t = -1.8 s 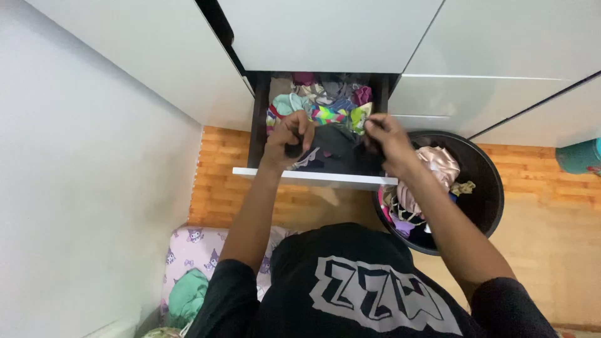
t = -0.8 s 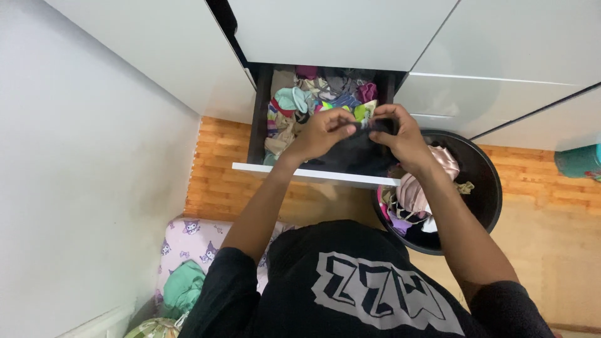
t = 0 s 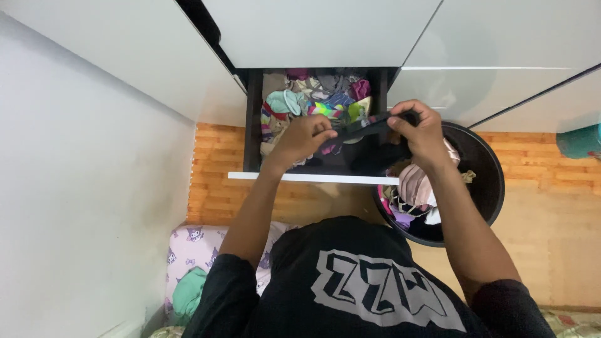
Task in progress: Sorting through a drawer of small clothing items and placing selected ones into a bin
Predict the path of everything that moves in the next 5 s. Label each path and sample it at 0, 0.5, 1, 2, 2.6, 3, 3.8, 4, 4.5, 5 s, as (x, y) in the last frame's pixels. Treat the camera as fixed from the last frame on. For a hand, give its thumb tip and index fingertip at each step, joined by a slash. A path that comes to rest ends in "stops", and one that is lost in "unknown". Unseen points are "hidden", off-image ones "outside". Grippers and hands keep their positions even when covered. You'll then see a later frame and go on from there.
black and charcoal socks: (371, 141) (384, 127) (476, 160) (477, 195) (421, 183) stops
dark gray sock: hidden hidden hidden hidden hidden hidden (334, 145) (345, 149) (324, 145) (331, 157)
left hand: (336, 136)/(327, 135) (343, 113)/(339, 120) (427, 170)/(429, 154) (359, 151)/(361, 147) (312, 159)/(315, 142) (312, 139)/(312, 137) (301, 132)/(322, 130) (323, 150)/(323, 140) (287, 141)/(286, 142) (291, 151)/(291, 143)
right hand: (390, 120)/(393, 114) (424, 94)/(426, 88) (536, 133)/(544, 126) (522, 171)/(527, 156) (453, 146)/(458, 136) (343, 174)/(342, 162) (352, 151)/(351, 146) (367, 143)/(364, 140) (362, 157)/(364, 147) (374, 149)/(371, 145)

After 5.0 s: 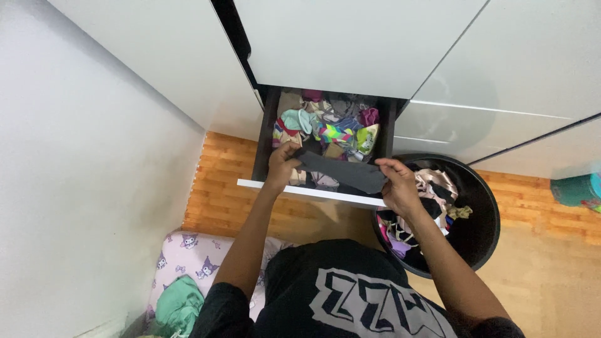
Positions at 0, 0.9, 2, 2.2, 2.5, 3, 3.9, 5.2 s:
dark gray sock: (340, 170) (329, 166) (436, 188) (447, 201) (422, 207) (422, 207) (422, 207) hidden
pale pink patterned sock: (324, 179) (324, 179) (324, 179) (324, 179) (324, 179) (340, 163) (373, 155) (426, 208)
tan fabric band: (333, 151) (333, 151) (333, 151) (333, 151) (333, 151) (333, 151) (333, 151) (319, 167)
left hand: (300, 160)/(301, 152) (296, 144)/(292, 159) (408, 179)/(408, 171) (421, 195)/(423, 187) (349, 154)/(349, 152) (337, 158)/(335, 155) (332, 121)/(333, 123) (326, 156)/(319, 141)
right hand: (383, 166)/(380, 162) (363, 180)/(365, 186) (480, 185)/(466, 185) (471, 205)/(477, 204) (433, 197)/(438, 189) (368, 183)/(370, 174) (416, 158)/(403, 158) (393, 190)/(395, 182)

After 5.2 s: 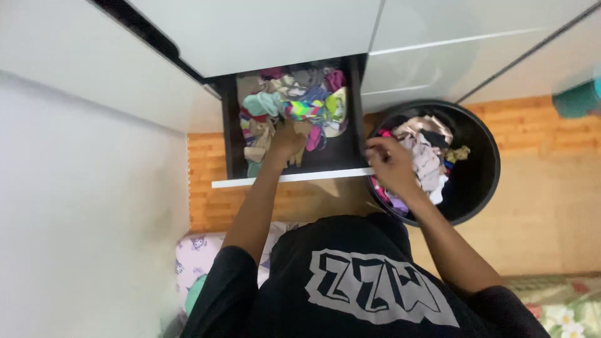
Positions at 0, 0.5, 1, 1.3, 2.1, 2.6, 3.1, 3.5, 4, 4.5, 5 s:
tan fabric band: (299, 146) (302, 133) (337, 100) (337, 113) (336, 120) (414, 151) (404, 170) stops
blue striped cloth: (316, 93) (316, 93) (316, 93) (316, 93) (316, 93) (316, 93) (316, 93) (316, 93) (296, 149) (280, 132) (304, 129)
yellow printed face mask: (336, 103) (336, 103) (336, 103) (336, 103) (336, 103) (336, 103) (336, 103) (315, 123) (300, 126) (279, 131) (248, 138)
neon multicolored sock: (303, 110) (303, 110) (303, 110) (303, 110) (303, 110) (303, 110) (303, 110) (303, 110) (281, 131) (246, 164) (251, 161)
left hand: (301, 134)/(290, 120) (302, 125)/(300, 122) (340, 117)/(338, 96) (337, 126)/(336, 103) (313, 103)/(318, 94) (387, 156)/(387, 122) (318, 143)/(320, 127) (308, 148)/(312, 142) (305, 119)/(308, 115) (272, 109)/(276, 104) (254, 106)/(255, 103)
right hand: (369, 153)/(369, 144) (332, 156)/(331, 148) (330, 124)/(338, 106) (344, 122)/(341, 126) (357, 123)/(352, 112) (437, 147)/(441, 139) (363, 160)/(364, 153) (317, 166)/(320, 160) (315, 138)/(322, 105) (295, 109)/(291, 108) (328, 79)/(333, 103)

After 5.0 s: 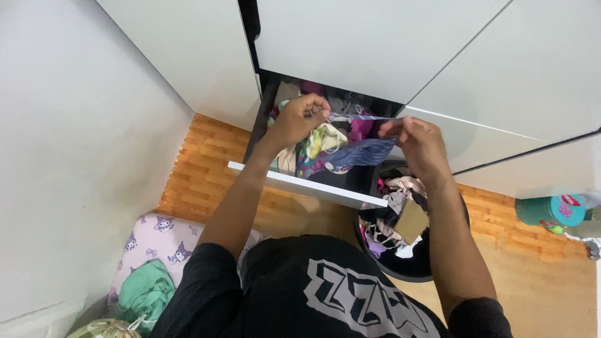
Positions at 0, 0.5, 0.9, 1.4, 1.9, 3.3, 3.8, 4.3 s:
blue striped cloth: (364, 151) (403, 172) (398, 191) (397, 125) (455, 147) (436, 233) stops
yellow printed face mask: (324, 140) (293, 156) (283, 145) stops
bright pink sock: (361, 127) (361, 127) (361, 127) hidden hidden (354, 132) (356, 165) (343, 163)
left hand: (329, 114)/(328, 112) (304, 134)/(303, 129) (391, 211)/(398, 182) (393, 128)/(395, 138) (406, 133)/(403, 131) (346, 147)/(346, 145) (341, 145)/(353, 147) (321, 140)/(325, 139)
right hand: (410, 117)/(405, 138) (448, 118)/(431, 132) (430, 117)/(412, 132) (407, 148)/(427, 108) (475, 152)/(483, 140) (344, 200)/(350, 192) (353, 171)/(367, 146) (352, 169)/(354, 167)

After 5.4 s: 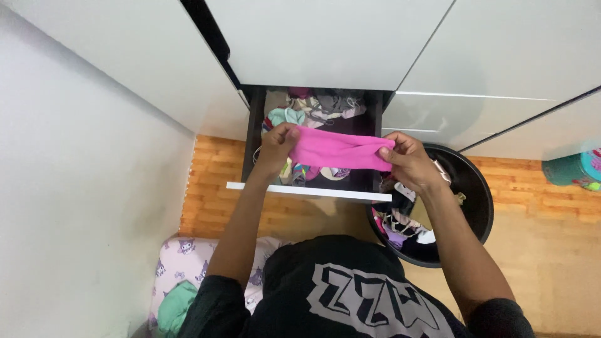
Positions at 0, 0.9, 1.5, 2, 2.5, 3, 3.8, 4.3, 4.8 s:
bright pink sock: (341, 150) (345, 159) (353, 159) (359, 146) (423, 171) (451, 216) (414, 207) stops
bright pink sock: (311, 173) (311, 173) (311, 173) (311, 173) (311, 173) (311, 173) (299, 150) (325, 157) (344, 155)
left hand: (299, 133)/(303, 135) (321, 164)/(323, 156) (307, 156)/(306, 152) (314, 156)/(316, 152) (386, 177)/(385, 166) (363, 162)/(365, 156) (312, 169)/(311, 162) (325, 157)/(324, 148) (331, 161)/(327, 161)
right hand: (381, 149)/(381, 145) (379, 160)/(379, 157) (403, 148)/(399, 144) (414, 157)/(429, 169) (457, 171)/(467, 166) (419, 206)/(426, 196) (334, 178)/(336, 176) (343, 146)/(337, 148) (378, 137)/(375, 130)

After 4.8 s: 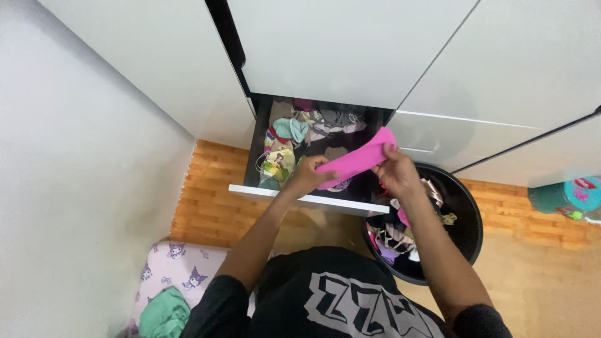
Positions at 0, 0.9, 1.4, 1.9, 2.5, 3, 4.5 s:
bright pink sock: (357, 160) (359, 154) (377, 162) (441, 224) (418, 218) stops
beige and black liner sock: (336, 153) (336, 153) (336, 153) (336, 153) (341, 159) (345, 152) (365, 155)
left hand: (337, 168)/(333, 168) (309, 150)/(311, 148) (329, 158)/(336, 161) (409, 206)/(430, 211) (335, 178)/(349, 154) (336, 147)/(337, 146) (321, 157)/(313, 153)
right hand: (384, 147)/(381, 140) (396, 159)/(402, 159) (416, 182)/(411, 182) (459, 243)/(457, 222) (358, 199)/(355, 194) (353, 192)/(358, 184) (436, 130)/(429, 133)

